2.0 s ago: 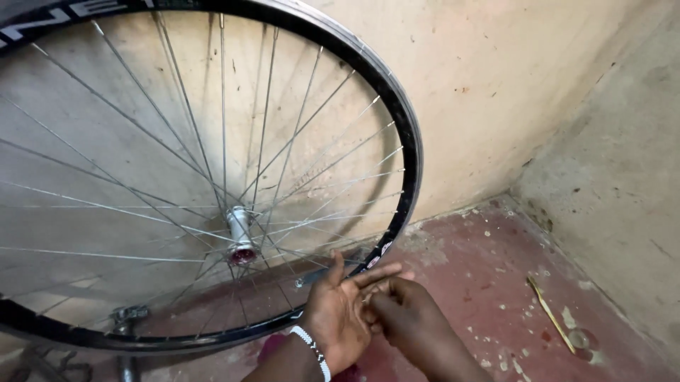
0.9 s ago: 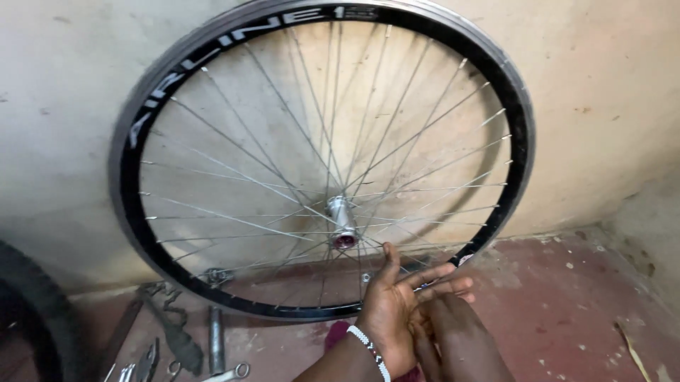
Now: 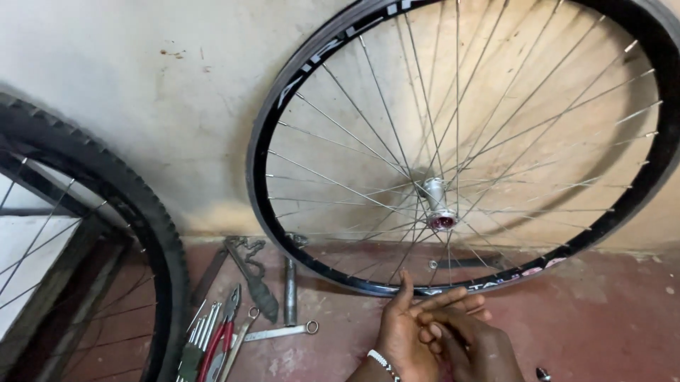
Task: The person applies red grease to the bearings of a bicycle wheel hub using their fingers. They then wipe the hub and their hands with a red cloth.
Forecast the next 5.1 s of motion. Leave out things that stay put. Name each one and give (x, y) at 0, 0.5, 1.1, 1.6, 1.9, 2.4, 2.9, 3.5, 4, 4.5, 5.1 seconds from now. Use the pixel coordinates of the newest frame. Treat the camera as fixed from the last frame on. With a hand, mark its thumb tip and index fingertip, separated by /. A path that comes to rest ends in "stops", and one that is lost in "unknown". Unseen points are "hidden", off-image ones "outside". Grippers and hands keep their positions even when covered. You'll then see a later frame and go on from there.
red cloth: (414, 340) (414, 340) (414, 340) (414, 340) (414, 340) (414, 340) (414, 340) (414, 340) (414, 340) (414, 340) (411, 365)
left hand: (396, 272)/(462, 294) (379, 279)/(438, 296) (298, 297)/(365, 294) (255, 333)/(344, 321) (269, 336)/(361, 329) (326, 329)/(429, 343) (324, 332)/(424, 347) outside/(425, 368) outside/(374, 356) outside/(327, 375) (315, 378)/(315, 355)
right hand: (437, 335)/(424, 324) (427, 353)/(409, 323) (421, 371)/(413, 380) outside/(485, 376) outside outside/(422, 378) outside/(407, 374) (473, 381)/(428, 369) outside outside (456, 371)/(447, 362)

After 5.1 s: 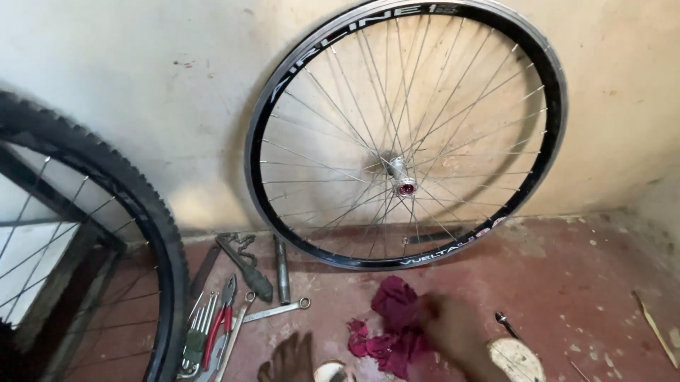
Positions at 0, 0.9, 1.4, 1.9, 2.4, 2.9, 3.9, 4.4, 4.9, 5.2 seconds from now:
black Airline bicycle wheel without tire: (406, 138) (403, 138) (428, 106) (414, 132) (396, 141) (403, 161) stops
red cloth: (391, 324) (481, 266) (486, 234) (479, 245) (513, 276) hidden hidden hidden hidden hidden
left hand: (309, 353)/(307, 333) (256, 139)/(269, 149) (232, 125)/(257, 135) (243, 153)/(267, 164) (240, 161)/(242, 190) (340, 277)/(288, 291) unknown
right hand: (426, 317)/(419, 313) (515, 215)/(530, 202) (547, 183)/(543, 179) (525, 199)/(519, 193) (585, 259)/(577, 250) outside unknown

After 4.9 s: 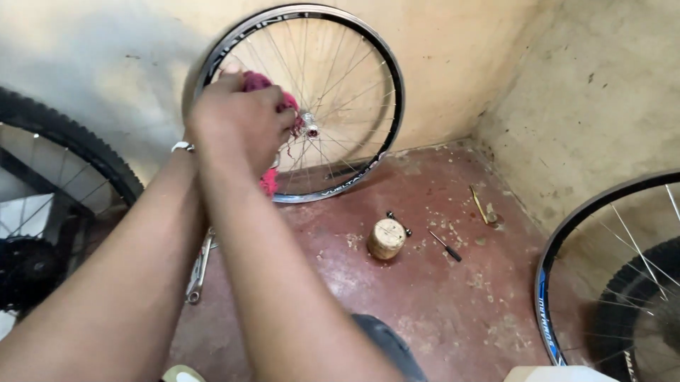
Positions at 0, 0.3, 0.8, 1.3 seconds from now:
red cloth: (271, 122) (267, 184) (371, 213) (397, 318)
left hand: (277, 141)/(287, 126) (225, 146)/(236, 145) (332, 169)/(340, 165) (398, 305)/(403, 305)
right hand: (240, 72)/(263, 98) (241, 80)/(252, 96) (453, 291)/(448, 304) (461, 373)/(461, 368)

